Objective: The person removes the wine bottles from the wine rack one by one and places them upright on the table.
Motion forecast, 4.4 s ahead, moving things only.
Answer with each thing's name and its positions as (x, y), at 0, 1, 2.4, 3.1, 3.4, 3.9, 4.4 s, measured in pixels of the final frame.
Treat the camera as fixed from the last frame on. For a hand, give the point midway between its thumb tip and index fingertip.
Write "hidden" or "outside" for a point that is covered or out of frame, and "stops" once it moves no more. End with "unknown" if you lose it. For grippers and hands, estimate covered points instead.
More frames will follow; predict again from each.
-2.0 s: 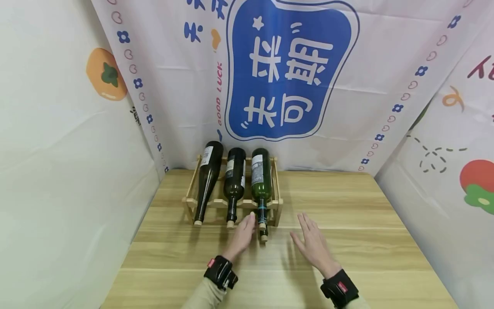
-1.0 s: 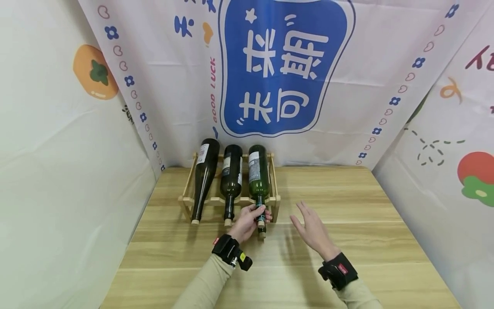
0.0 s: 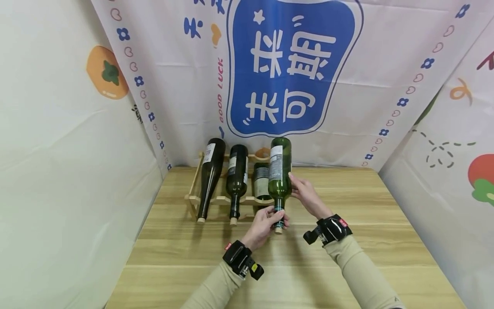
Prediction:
green wine bottle with teal neck foil: (279, 176) (309, 184) (327, 189) (331, 191) (334, 192) (334, 189) (336, 187)
left hand: (278, 211) (314, 219) (337, 224) (341, 225) (343, 226) (342, 218) (341, 214)
right hand: (280, 177) (306, 183) (324, 189) (328, 190) (330, 191) (341, 197) (333, 199)

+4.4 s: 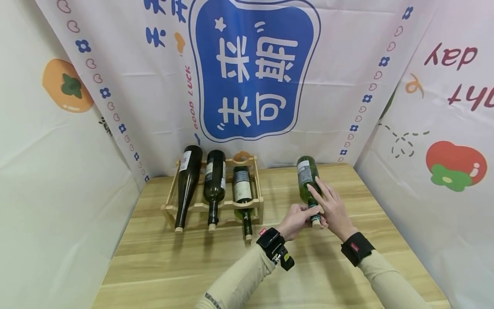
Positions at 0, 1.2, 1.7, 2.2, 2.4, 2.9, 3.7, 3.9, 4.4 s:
green wine bottle with teal neck foil: (309, 185) (323, 178) (334, 173) (337, 180) (338, 179) (337, 180) (337, 186) stops
left hand: (315, 210) (308, 185) (320, 184) (327, 190) (327, 189) (326, 190) (326, 196) stops
right hand: (307, 196) (318, 175) (333, 160) (336, 158) (337, 158) (335, 160) (335, 168) stops

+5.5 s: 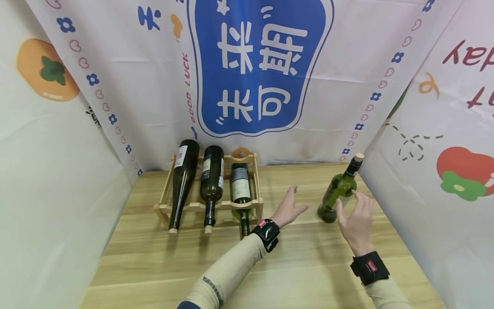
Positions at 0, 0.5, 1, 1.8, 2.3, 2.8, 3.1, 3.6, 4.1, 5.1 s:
left hand: (295, 194) (283, 199) (270, 206) (244, 222) (228, 224) (212, 218) (206, 214) (207, 209) (207, 210) (211, 213)
right hand: (339, 195) (304, 200) (285, 196) (271, 198) (272, 198) (271, 198) (271, 198) (271, 200) (263, 196) (216, 183)

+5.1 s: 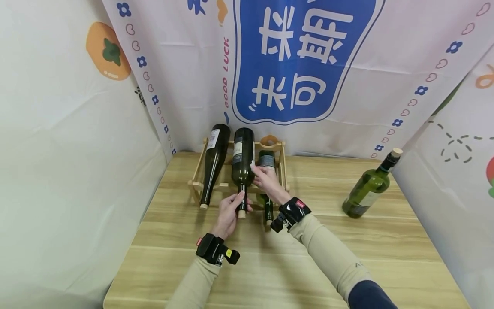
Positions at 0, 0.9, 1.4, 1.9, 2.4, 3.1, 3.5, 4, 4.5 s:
dark olive wine bottle with black neck foil: (243, 164) (261, 164) (266, 166) (272, 165) (279, 164) (287, 166) (291, 167) (296, 168) (302, 168)
left hand: (239, 193) (260, 196) (266, 196) (271, 196) (277, 197) (285, 199) (289, 200) (295, 200) (300, 201)
right hand: (246, 166) (260, 166) (267, 167) (272, 166) (279, 167) (288, 167) (291, 168) (296, 169) (302, 169)

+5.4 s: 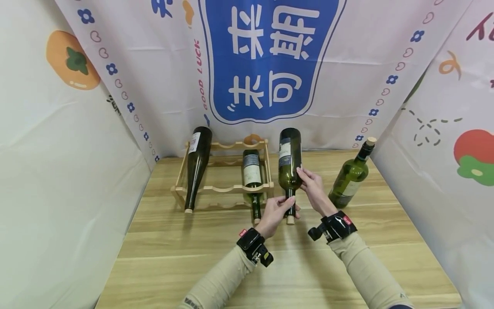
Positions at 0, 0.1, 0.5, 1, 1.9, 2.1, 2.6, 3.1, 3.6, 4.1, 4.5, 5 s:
dark olive wine bottle with black neck foil: (290, 167) (291, 167) (294, 168) (296, 167) (301, 163) (303, 165) (309, 167) (313, 172) (318, 176) (330, 181) (338, 184) (344, 185)
left hand: (290, 199) (290, 199) (292, 197) (293, 195) (281, 182) (281, 178) (294, 176) (297, 183) (303, 187) (314, 192) (322, 196) (328, 197)
right hand: (290, 168) (291, 168) (297, 169) (288, 183) (294, 170) (297, 166) (303, 159) (312, 154) (318, 155) (331, 159) (339, 162) (346, 163)

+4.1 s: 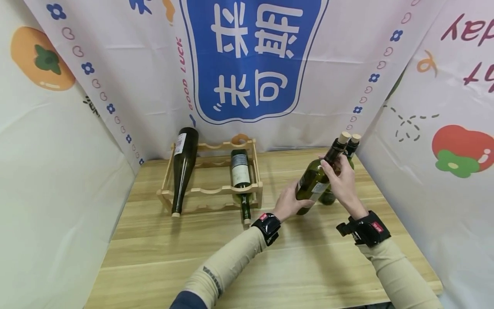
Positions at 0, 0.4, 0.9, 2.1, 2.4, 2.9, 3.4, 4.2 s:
dark olive wine bottle with black neck foil: (317, 179) (325, 182) (331, 182) (351, 184) (350, 186) (350, 190) stops
left hand: (302, 191) (310, 194) (316, 195) (334, 195) (335, 197) (334, 199) (332, 202) (329, 205)
right hand: (318, 157) (325, 160) (332, 161) (349, 163) (349, 166) (348, 171) (347, 173) (349, 177)

